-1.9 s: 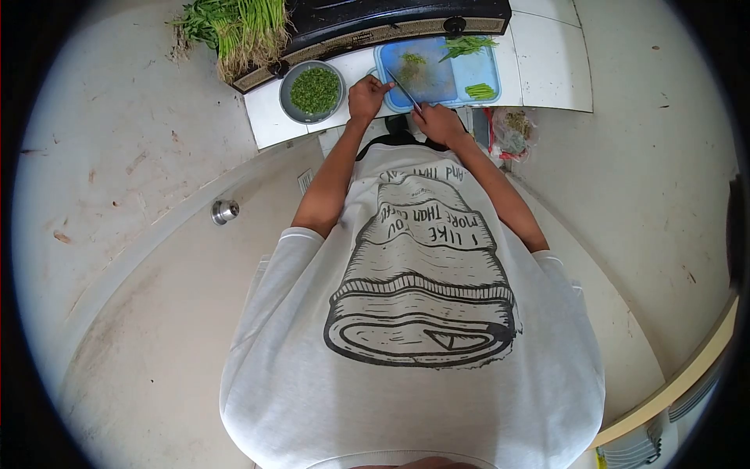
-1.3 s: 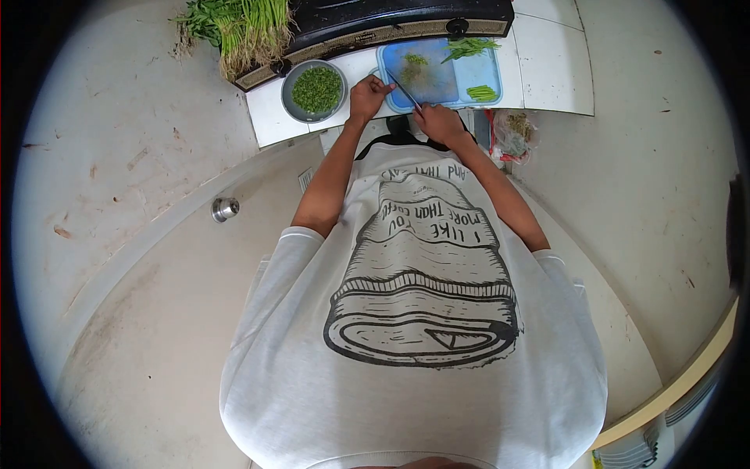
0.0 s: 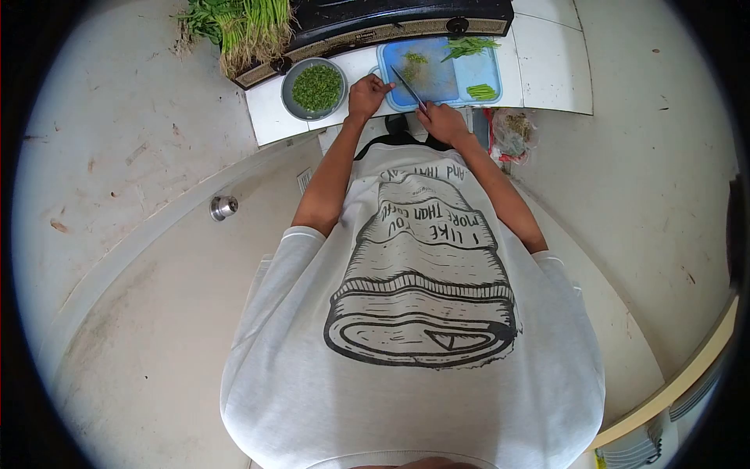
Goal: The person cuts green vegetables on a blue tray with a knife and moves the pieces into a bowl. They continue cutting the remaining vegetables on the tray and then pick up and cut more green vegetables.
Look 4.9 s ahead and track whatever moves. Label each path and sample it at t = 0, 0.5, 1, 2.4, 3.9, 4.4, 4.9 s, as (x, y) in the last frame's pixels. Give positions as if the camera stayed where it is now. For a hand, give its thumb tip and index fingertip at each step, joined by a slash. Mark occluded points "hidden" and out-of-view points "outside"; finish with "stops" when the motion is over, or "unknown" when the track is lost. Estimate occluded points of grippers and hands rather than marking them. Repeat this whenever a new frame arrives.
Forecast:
knife with dark red handle: (414, 95) (409, 99) (414, 95) (430, 80) (444, 83) stops
left hand: (396, 86)/(381, 89) (395, 88)/(383, 90) (394, 88)/(383, 88) (392, 86)/(382, 90) (406, 87)/(426, 63) (423, 99)/(442, 74) (410, 83)/(420, 56)
right hand: (418, 112)/(430, 114) (415, 117)/(425, 115) (420, 112)/(431, 112) (430, 93)/(441, 95) (453, 99)/(462, 95) stops

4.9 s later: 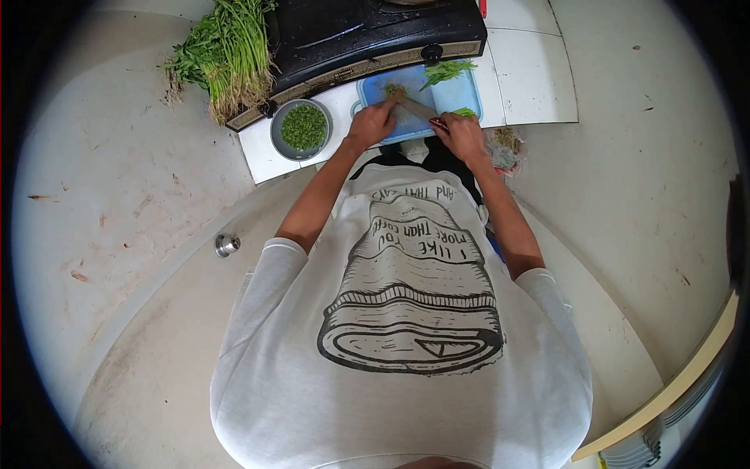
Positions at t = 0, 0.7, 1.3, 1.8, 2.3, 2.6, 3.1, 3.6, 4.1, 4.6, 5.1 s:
knife with dark red handle: (423, 114) (439, 130) (507, 152) (520, 161) (521, 158) (521, 158) (516, 156) (512, 147) (513, 148) (498, 137) (435, 122)
small bunch of short green stalks: hidden hidden hidden hidden (475, 119) (474, 120) (470, 120) (472, 116) (460, 107) (438, 110) (411, 117)
left hand: (391, 118)/(398, 89) (391, 114)/(395, 94) (462, 126)/(466, 117) (468, 123)/(472, 114) (471, 123)/(481, 116) (470, 123)/(478, 120) (468, 126)/(474, 119) (465, 124)/(471, 115) (468, 113)/(465, 109) (445, 111)/(442, 106) (415, 116)/(416, 114)
right hand: (434, 128)/(444, 124) (444, 150)/(456, 151) (501, 161)/(501, 170) (514, 169)/(512, 178) (517, 168)/(515, 175) (516, 166)/(514, 172) (512, 164)/(510, 168) (508, 158)/(506, 164) (509, 156)/(507, 162) (495, 147)/(496, 151) (447, 137)/(451, 137)

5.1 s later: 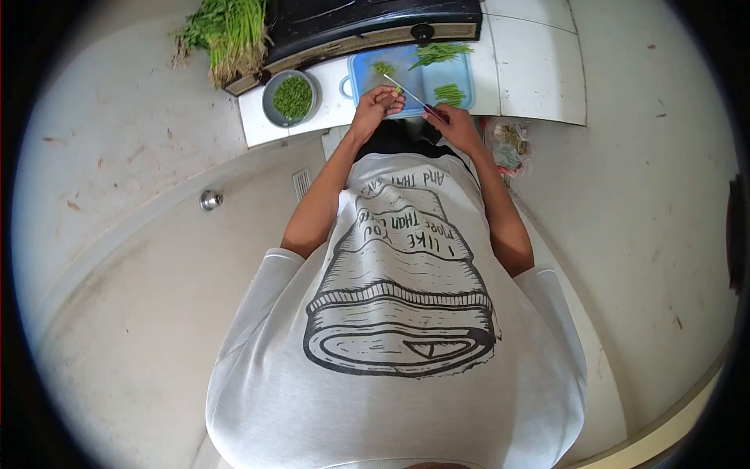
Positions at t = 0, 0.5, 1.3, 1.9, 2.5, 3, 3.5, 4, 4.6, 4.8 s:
knife with dark red handle: (416, 100) (398, 98) (416, 102) (414, 112) (399, 94) (401, 98) (398, 97) (389, 91) stops
small bunch of short green stalks: (393, 94) (368, 98) (390, 77) (392, 80) (376, 79) (378, 84) stops
left hand: (395, 92)/(399, 91) (372, 97)/(376, 95) (388, 87)/(390, 84) (392, 84)/(393, 82) (380, 87)/(380, 83) (378, 89)/(379, 84) stops
right hand: (425, 116)/(432, 118) (407, 114)/(417, 114) (418, 120)/(424, 125) (415, 130)/(422, 139) (405, 113)/(415, 115) (411, 118)/(424, 118) (408, 115)/(421, 115) (391, 100)/(404, 101) (394, 108)/(407, 108) (390, 103)/(402, 104)

